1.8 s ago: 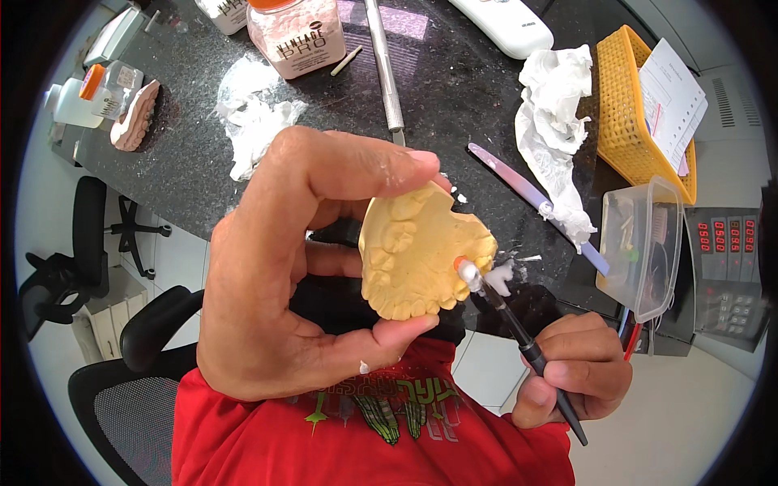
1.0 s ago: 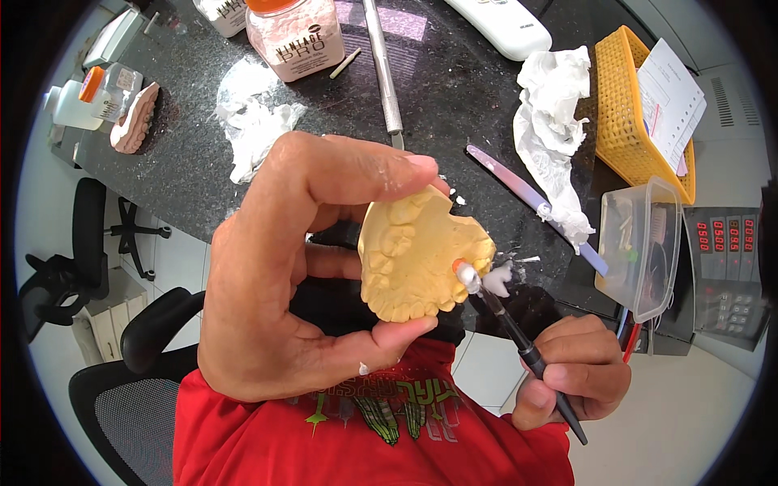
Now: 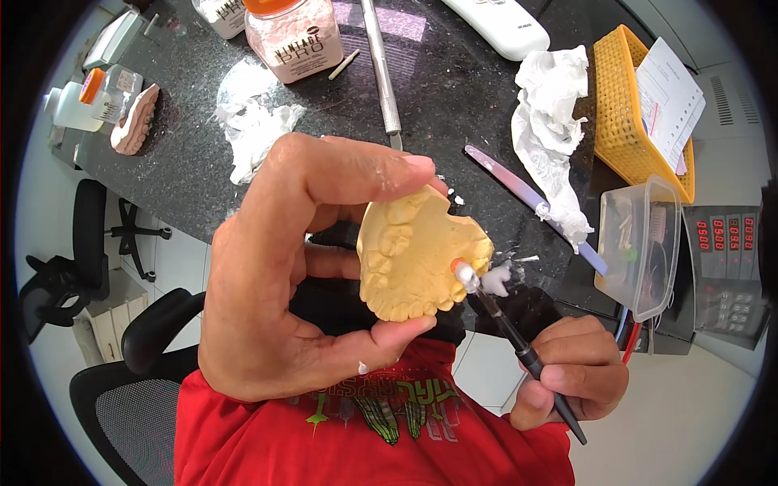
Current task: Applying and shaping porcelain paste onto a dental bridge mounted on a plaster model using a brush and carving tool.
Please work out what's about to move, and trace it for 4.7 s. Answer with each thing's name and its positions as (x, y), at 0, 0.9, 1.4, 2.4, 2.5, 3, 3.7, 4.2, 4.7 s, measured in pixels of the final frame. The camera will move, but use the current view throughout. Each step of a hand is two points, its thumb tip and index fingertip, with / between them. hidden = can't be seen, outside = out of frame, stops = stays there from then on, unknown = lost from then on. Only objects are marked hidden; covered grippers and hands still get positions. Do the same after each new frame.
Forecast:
black porcelain brush: (526, 355) (551, 356) (575, 342) (547, 356) (535, 358) stops
right hand: (510, 374)/(547, 366) (533, 373)/(559, 361) (574, 344)/(592, 329) (522, 371)/(556, 363) (517, 369)/(554, 364) stops

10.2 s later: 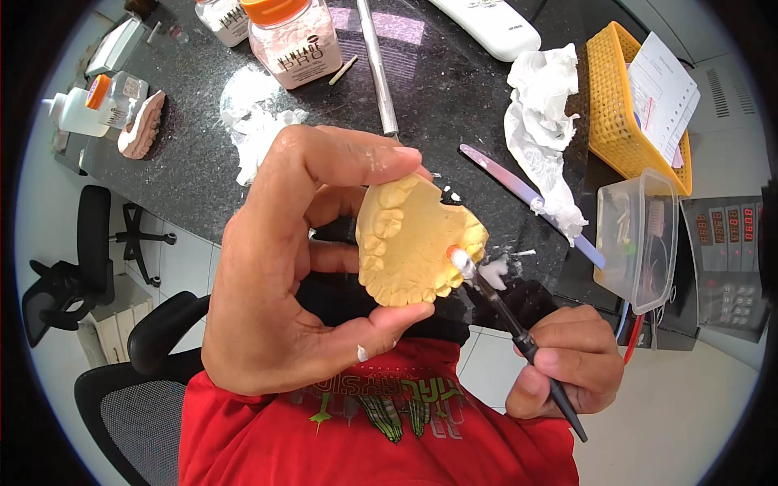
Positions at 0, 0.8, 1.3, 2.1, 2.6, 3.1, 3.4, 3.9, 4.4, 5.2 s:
yellow plaster dental model: (417, 241) (374, 334) (335, 295) (288, 256) (268, 278) (289, 268) (327, 269) (361, 243) (354, 171) (382, 191)
black porcelain brush: (526, 346) (584, 467) (667, 259) (672, 245) (514, 463) (585, 422) (712, 276) (527, 373) (533, 377) (592, 327)
large crumpled white tissue: (541, 125) (541, 125) (541, 125) (576, 97) (373, 226) (524, 216) (527, 27) stops
left hand: (432, 319)/(392, 158) (283, 427)/(397, 207) (249, 317)/(360, 213) (206, 335)/(325, 163) (267, 383)/(266, 192) (238, 371)/(303, 174) (205, 285)/(356, 175) (275, 277)/(354, 151) (280, 209)/(388, 91) (215, 238)/(432, 127)
right hand: (510, 360)/(544, 354) (448, 432)/(573, 359) (655, 136)/(669, 111) (616, 96)/(619, 77) (367, 334)/(355, 250) (584, 283)/(610, 127) (672, 89)/(690, 26) (363, 304)/(428, 209) (467, 319)/(492, 230) (597, 347)/(605, 299)

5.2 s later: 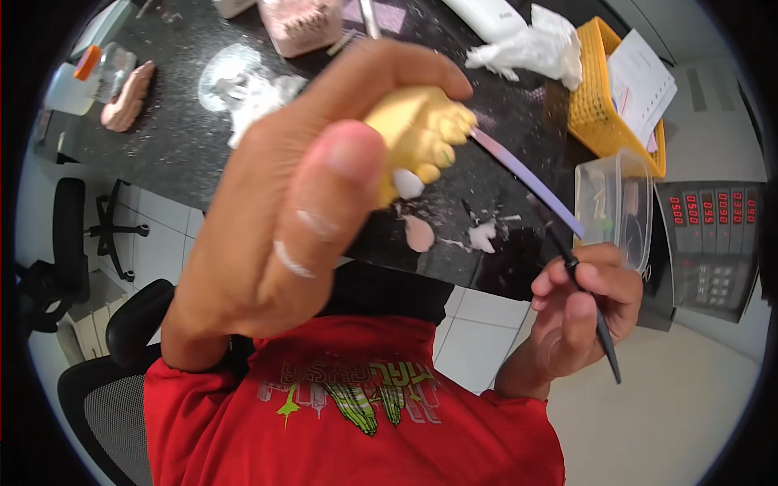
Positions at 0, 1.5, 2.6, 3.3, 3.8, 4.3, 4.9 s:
yellow plaster dental model: (413, 136) (414, 134) (452, 165) stops
black porcelain brush: (582, 289) (553, 307) (519, 311) (519, 309) (524, 312) (519, 308) (516, 309)
left hand: (349, 87)/(441, 97) (343, 117)/(436, 77) (446, 170)/(451, 131) unknown
right hand: (590, 305)/(592, 265) (553, 312)/(569, 295) (485, 330)/(542, 317) (487, 329)/(543, 317) (488, 330)/(547, 319) (486, 327)/(541, 316) (483, 328)/(538, 316)

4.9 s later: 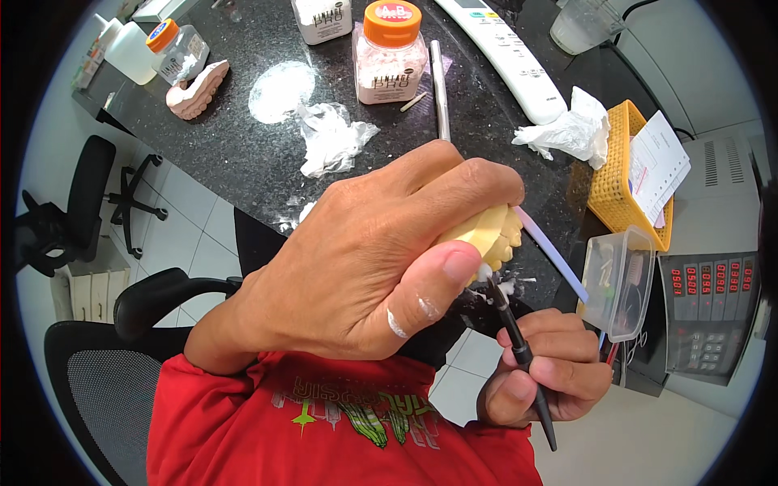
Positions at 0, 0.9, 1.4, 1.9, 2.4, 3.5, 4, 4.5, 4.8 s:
yellow plaster dental model: (490, 233) (470, 215) (435, 170) (447, 286) (221, 165) (246, 171) stops
black porcelain brush: (521, 352) (653, 341) (692, 31) hidden (494, 274) (360, 300) (368, 301) (367, 301) (359, 301)
left hand: (491, 260)/(493, 198) (464, 234)/(483, 180) (410, 191)/(474, 150) (400, 377)/(512, 246) (193, 225)/(232, 114) (206, 217)/(289, 131) (212, 224)/(288, 130) stops
right hand: (491, 367)/(540, 360) (645, 404)/(667, 341) (678, 16)/(676, 24) unknown

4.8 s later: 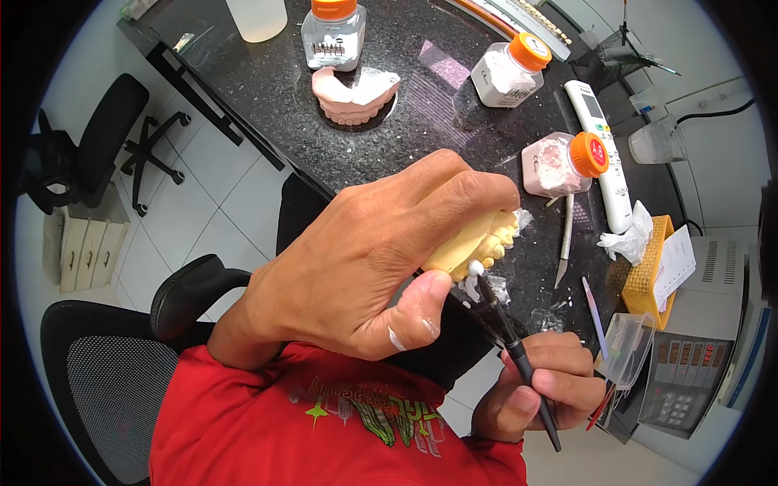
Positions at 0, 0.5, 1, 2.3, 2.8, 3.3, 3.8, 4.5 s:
yellow plaster dental model: (475, 244) (473, 245) (472, 249) (472, 252) (462, 236) stops
left hand: (476, 303)/(491, 204) (470, 301)/(492, 206) (469, 306)/(493, 204) (451, 309)/(497, 207) (465, 299)/(481, 195) (468, 293)/(480, 192) (466, 296)/(481, 196) (460, 300)/(476, 190)

